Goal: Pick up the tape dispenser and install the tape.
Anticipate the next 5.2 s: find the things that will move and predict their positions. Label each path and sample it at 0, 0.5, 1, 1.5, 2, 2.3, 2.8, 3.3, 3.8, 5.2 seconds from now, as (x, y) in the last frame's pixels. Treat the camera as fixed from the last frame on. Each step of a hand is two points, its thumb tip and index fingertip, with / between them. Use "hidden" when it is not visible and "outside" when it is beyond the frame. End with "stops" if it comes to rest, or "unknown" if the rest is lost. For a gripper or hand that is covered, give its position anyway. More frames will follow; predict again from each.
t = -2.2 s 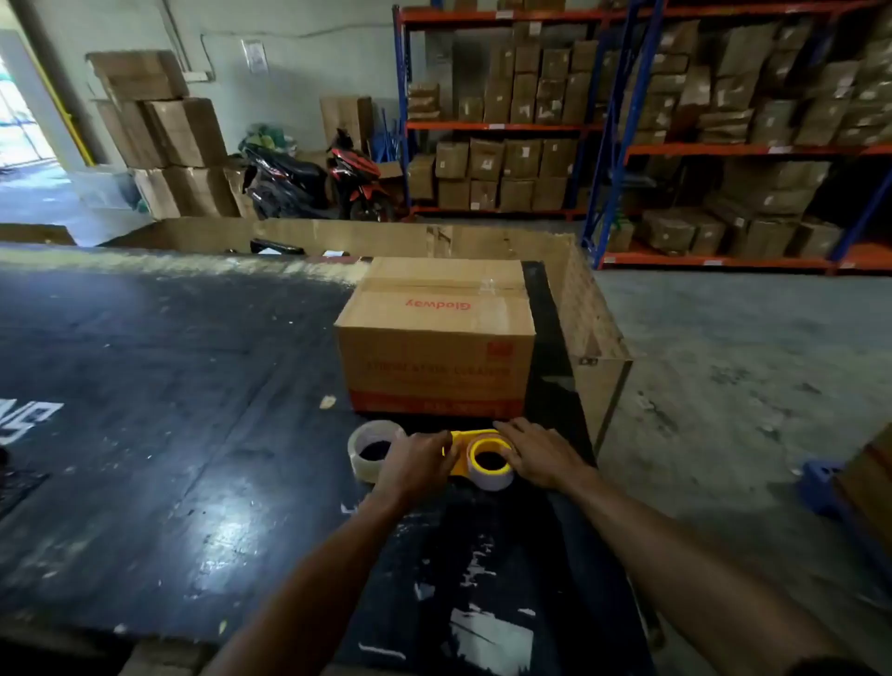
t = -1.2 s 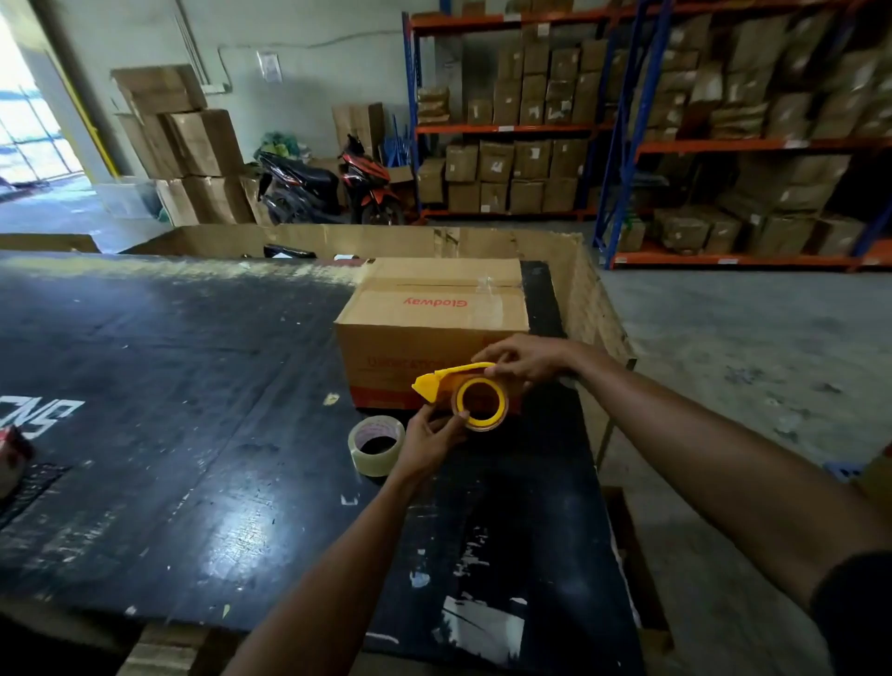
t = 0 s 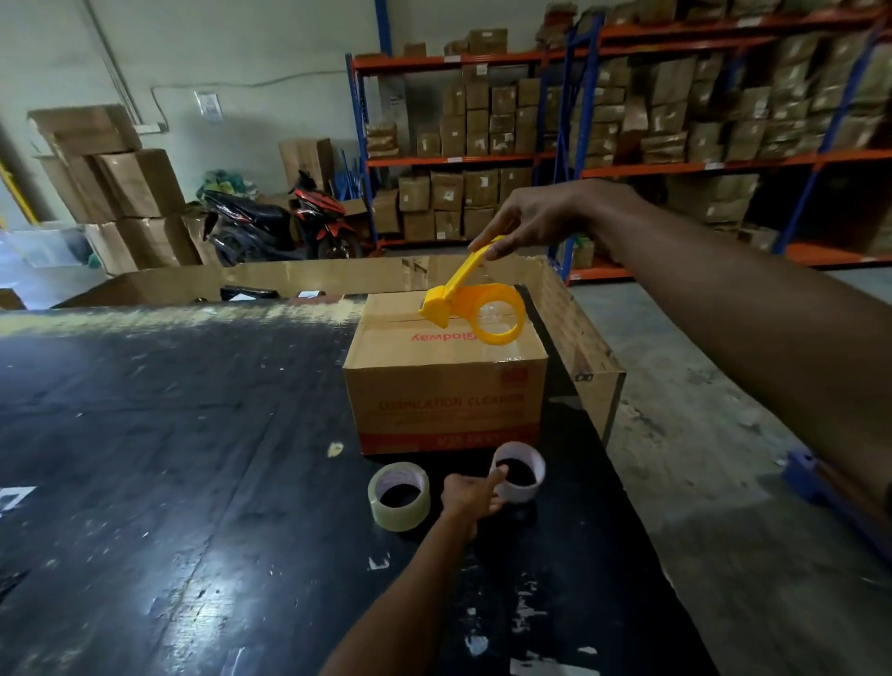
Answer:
yellow tape dispenser: (474, 304) (463, 319) (448, 330) (440, 328) (446, 308) (448, 283) (464, 286) (443, 261) (459, 260) (455, 243)
full roll of clear tape: (399, 496) (399, 496) (404, 492) (464, 342) (465, 326) (466, 300) (485, 304) (460, 286) (482, 280) (477, 264)
left hand: (511, 472)/(497, 487) (481, 463)/(466, 496) (432, 506)/(380, 479) (495, 365)/(422, 321) (502, 349)/(430, 308) (502, 323)/(427, 289) (491, 340)/(442, 294) (486, 314)/(416, 272) (486, 323)/(438, 261) (508, 292)/(426, 253)
right hand: (485, 254)/(470, 249) (479, 266)/(463, 266) (459, 281)/(447, 278) (456, 277)/(443, 275) (483, 247)/(465, 246) (493, 289)/(469, 259) (475, 289)/(459, 279) (457, 274)/(445, 253) (469, 264)/(451, 248) (462, 250)/(445, 224)

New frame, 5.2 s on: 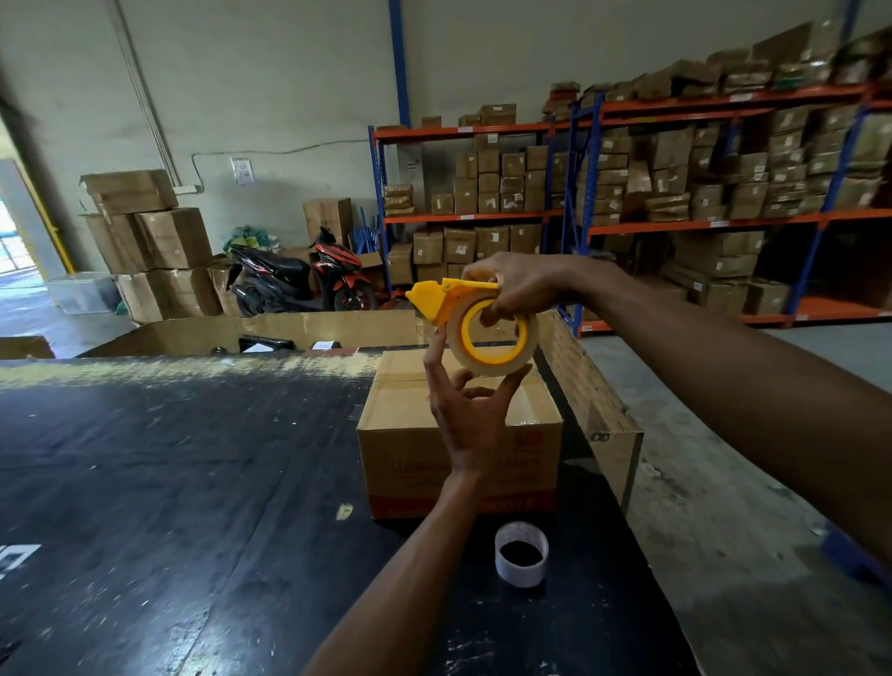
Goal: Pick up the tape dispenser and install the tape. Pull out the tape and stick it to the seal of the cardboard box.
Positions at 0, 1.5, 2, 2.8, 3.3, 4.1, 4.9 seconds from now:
yellow tape dispenser: (471, 314) (515, 328) (527, 337) (544, 351) (538, 390) (501, 370) (496, 372)
full roll of clear tape: (492, 333) (542, 346) (557, 357) (576, 373) (560, 419) (515, 398) (515, 385)
left hand: (522, 363)/(443, 324) (449, 339)/(451, 334) (464, 349)/(474, 348) (498, 363)/(503, 366) (504, 370)/(515, 378) (492, 358)/(495, 367) (492, 358)/(494, 356)
right hand: (477, 320)/(461, 295) (519, 334)/(498, 322) (532, 339)/(496, 296) (555, 353)/(514, 302) (535, 394)/(540, 351) (488, 367)/(509, 365) (490, 359)/(509, 355)

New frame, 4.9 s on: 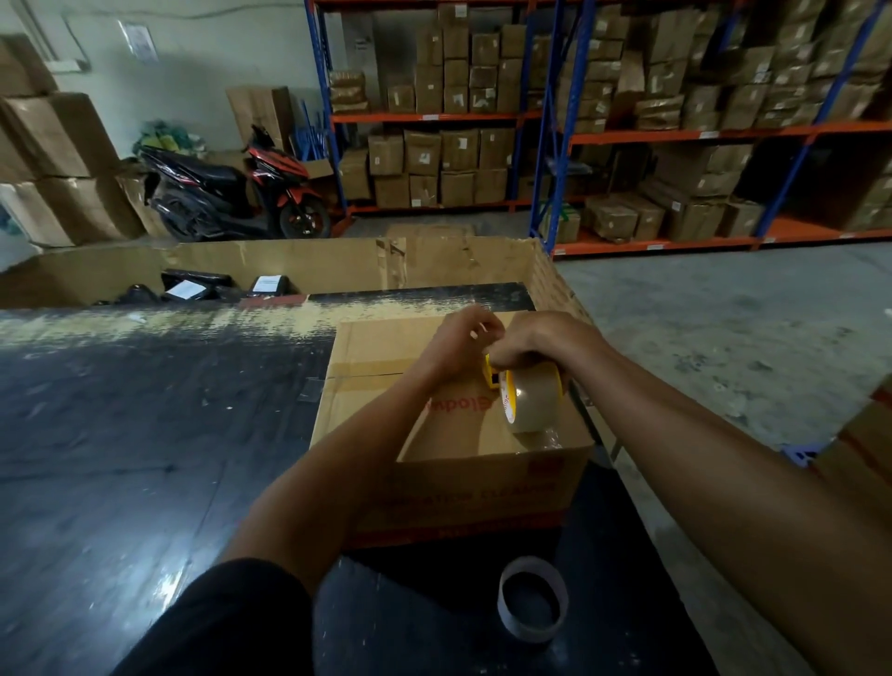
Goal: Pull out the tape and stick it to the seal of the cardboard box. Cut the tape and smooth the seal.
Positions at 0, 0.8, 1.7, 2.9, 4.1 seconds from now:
yellow tape dispenser: (505, 376) (521, 424) (544, 495) (543, 518) (383, 596)
full roll of clear tape: (531, 397) (556, 451) (591, 528) (578, 546) (408, 615)
left hand: (490, 341)/(492, 337) (498, 382)/(503, 349) (525, 398)/(518, 363) (525, 401)/(522, 365) (385, 412)/(384, 379)
right hand: (498, 360)/(520, 349) (507, 409)/(539, 398) (528, 470)/(573, 469) (544, 491)/(566, 493) (391, 596)/(392, 561)

